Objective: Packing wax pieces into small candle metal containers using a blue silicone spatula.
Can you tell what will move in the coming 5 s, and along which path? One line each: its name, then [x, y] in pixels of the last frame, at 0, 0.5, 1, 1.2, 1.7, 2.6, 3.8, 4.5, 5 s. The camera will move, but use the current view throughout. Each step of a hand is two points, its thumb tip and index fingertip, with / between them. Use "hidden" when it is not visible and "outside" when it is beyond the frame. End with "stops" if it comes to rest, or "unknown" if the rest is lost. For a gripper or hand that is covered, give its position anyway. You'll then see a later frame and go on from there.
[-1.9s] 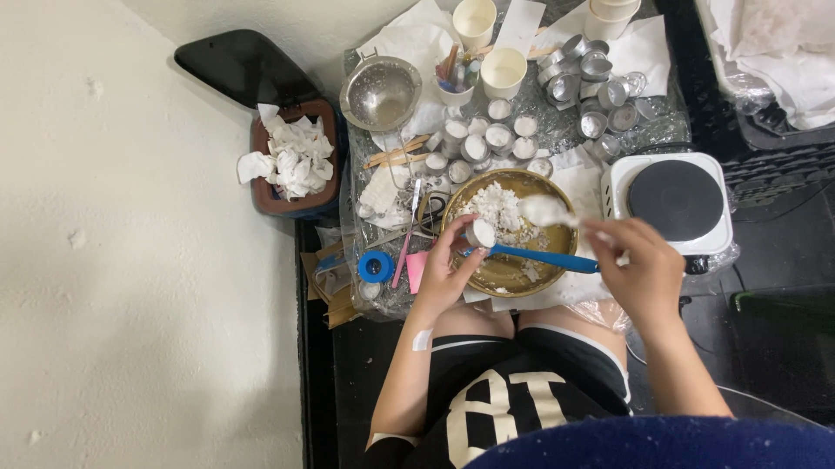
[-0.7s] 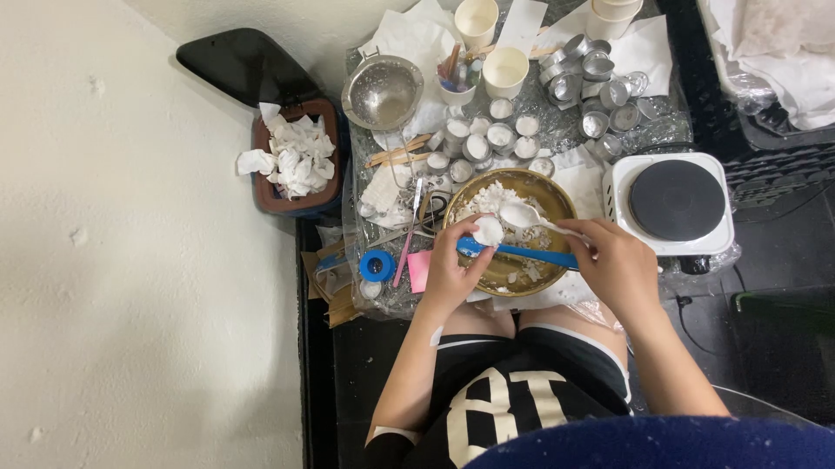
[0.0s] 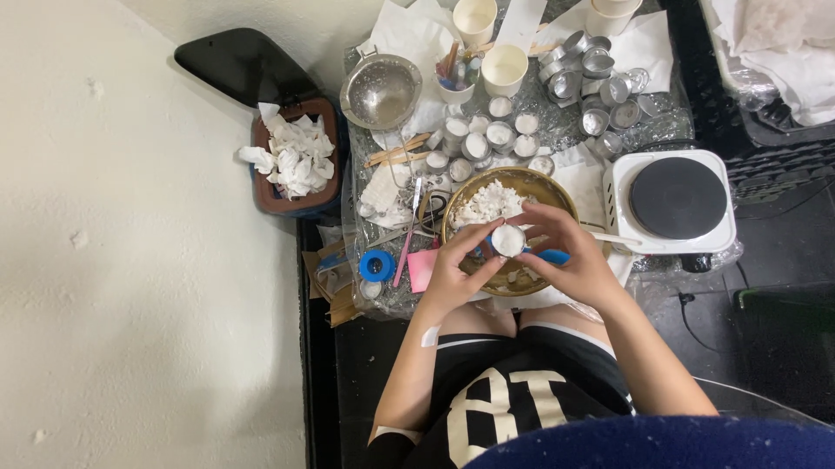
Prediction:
small metal candle tin: [506, 240] [520, 231] [504, 237] [495, 232] [486, 235] [495, 243] [543, 129] [550, 141] [550, 141]
left hand: [504, 263]/[503, 222] [508, 273]/[509, 265] [505, 260]/[487, 219] [498, 253]/[471, 215] [494, 249]/[466, 224] [494, 253]/[480, 255] [501, 246]/[506, 244] [482, 235]/[484, 235] [501, 255]/[490, 216]
right hand: [521, 260]/[526, 206] [525, 251]/[541, 201] [517, 256]/[529, 212] [525, 252]/[541, 215] [522, 259]/[515, 234] [508, 283]/[516, 239] [533, 140]/[541, 87] [576, 56]/[576, 54] [503, 231]/[505, 219]

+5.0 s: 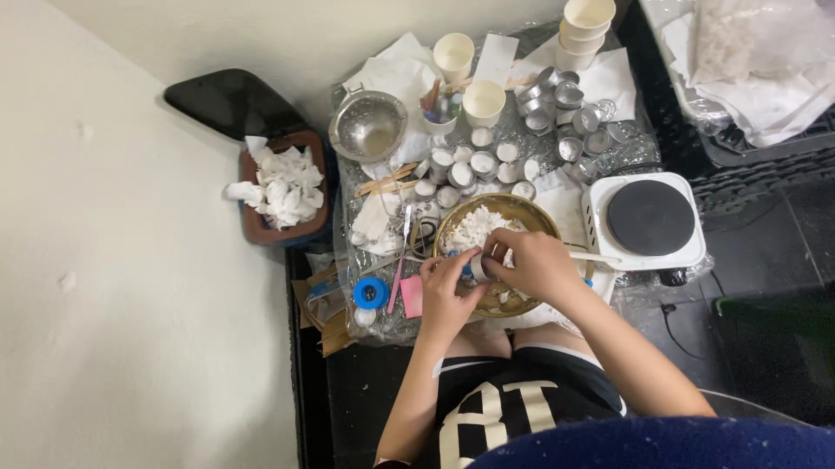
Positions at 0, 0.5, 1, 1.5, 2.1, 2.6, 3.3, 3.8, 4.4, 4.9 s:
blue silicone spatula: [588, 281] [497, 275] [534, 219] [518, 236] [548, 253] [542, 281] [547, 284] [525, 289] [555, 297] [554, 276]
small metal candle tin: [480, 267] [450, 270] [436, 265] [446, 271] [464, 259] [480, 260] [474, 258] [475, 263] [473, 262] [480, 267]
left hand: [488, 284]/[476, 248] [462, 280]/[439, 259] [453, 274]/[433, 256] [459, 282]/[445, 262] [479, 274]/[452, 252] [495, 275]/[468, 256] [479, 274]/[470, 246] [481, 284]/[470, 255] [476, 278]/[459, 251] [483, 285]/[467, 256]
right hand: [488, 262]/[489, 250] [498, 284]/[493, 266] [530, 230]/[527, 222] [510, 241]/[502, 228] [542, 257]/[532, 244] [551, 286]/[537, 276] [554, 296]/[551, 275] [531, 300]/[524, 283] [554, 306]/[549, 286] [558, 291]/[556, 271]

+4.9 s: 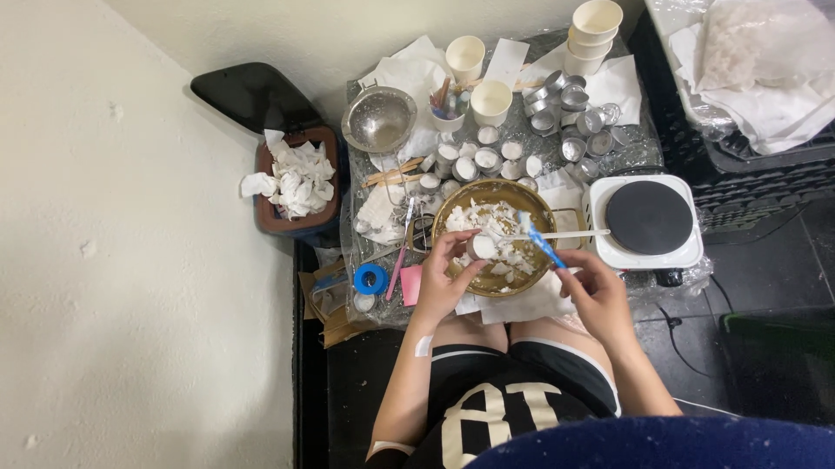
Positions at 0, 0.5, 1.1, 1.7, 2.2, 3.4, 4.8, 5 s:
blue silicone spatula: [555, 259] [555, 253] [519, 268] [513, 267] [530, 259] [546, 250] [537, 248] [537, 248]
right hand: [558, 274]/[557, 254] [568, 266]/[559, 253] [533, 287]/[525, 265] [526, 284]/[516, 262] [538, 276]/[529, 251] [550, 264]/[558, 239] [519, 274]/[521, 239] [525, 263]/[536, 224]

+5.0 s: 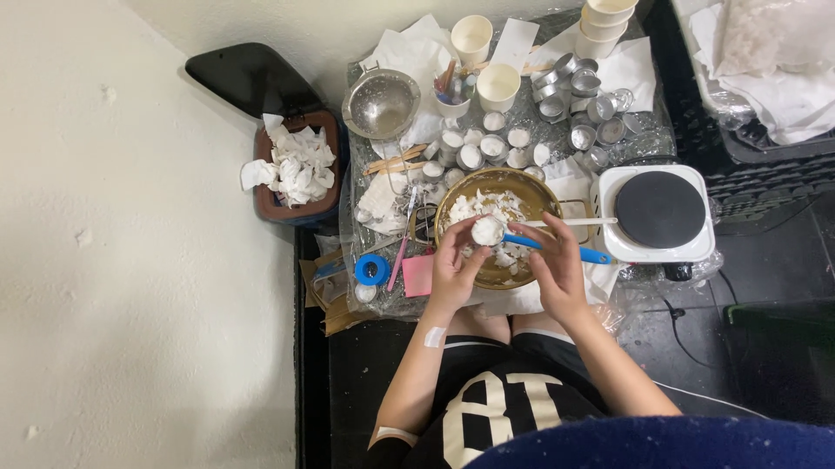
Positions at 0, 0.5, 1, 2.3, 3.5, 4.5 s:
small metal candle tin: [487, 231] [499, 242] [499, 243] [496, 239] stops
left hand: [489, 248]/[477, 219] [495, 256]/[491, 223] [494, 258]/[492, 225] [495, 257]/[489, 223] [506, 251]/[482, 228] [495, 243]/[483, 231]
right hand: [531, 256]/[544, 216] [513, 271]/[522, 233] [512, 285]/[513, 241] [523, 295]/[532, 242] [543, 288]/[574, 236] [529, 289]/[561, 244]

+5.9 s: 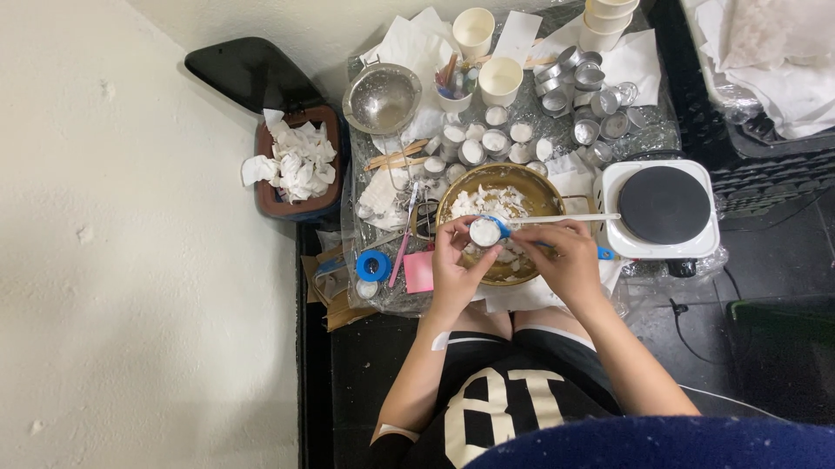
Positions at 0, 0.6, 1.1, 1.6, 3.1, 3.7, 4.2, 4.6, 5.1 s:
small metal candle tin: [484, 232] [494, 242] [496, 244] [500, 246] [502, 251] [502, 252] [498, 254] [495, 252] [507, 253]
left hand: [499, 250]/[469, 230] [501, 253]/[479, 227] [506, 255]/[482, 229] [509, 260]/[492, 229] [497, 268]/[495, 234] [492, 266]/[496, 234] [483, 263]/[495, 234] [481, 260]/[496, 232] [493, 257]/[503, 229]
right hand: [519, 243]/[520, 236] [514, 254]/[500, 223] [530, 255]/[520, 216] [532, 255]/[530, 217] [534, 284]/[530, 238] [526, 292]/[526, 239] [523, 299]/[518, 247] [538, 298]/[546, 247] [530, 298]/[561, 233]

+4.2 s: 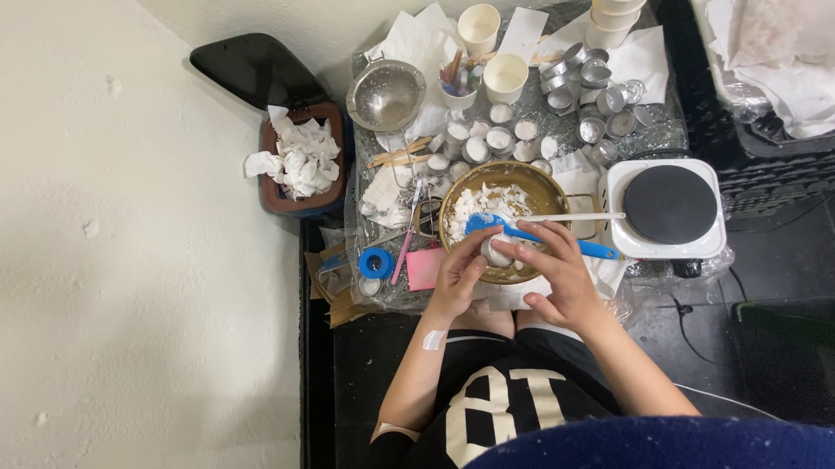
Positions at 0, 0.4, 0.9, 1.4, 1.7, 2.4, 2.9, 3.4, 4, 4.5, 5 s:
blue silicone spatula: [541, 238] [541, 238] [541, 238] [541, 238] [541, 238] [541, 238] [541, 238] [517, 219] [567, 133] [590, 128] [595, 127]
small metal candle tin: [498, 250] [496, 249] [508, 249] [501, 241] [493, 241] [488, 243] [479, 238] [469, 207] [451, 114] [452, 127] [452, 127]
left hand: [483, 259]/[496, 230] [481, 257]/[497, 228] [493, 253]/[504, 225] [491, 251]/[496, 227] [491, 261]/[472, 228] [500, 253]/[470, 222] [492, 254]/[459, 217] [480, 222]/[447, 178] [487, 145]/[480, 98] [541, 88]/[542, 79] [555, 93]/[540, 88]
right hand: [523, 295]/[518, 243] [537, 295]/[545, 244] [530, 295]/[561, 230] [554, 236]/[582, 201] [517, 244]/[523, 236] [516, 251]/[515, 226] [519, 258]/[507, 231] [516, 254]/[516, 225] [549, 239]/[538, 218] [552, 247]/[539, 226] [557, 240]/[545, 220]

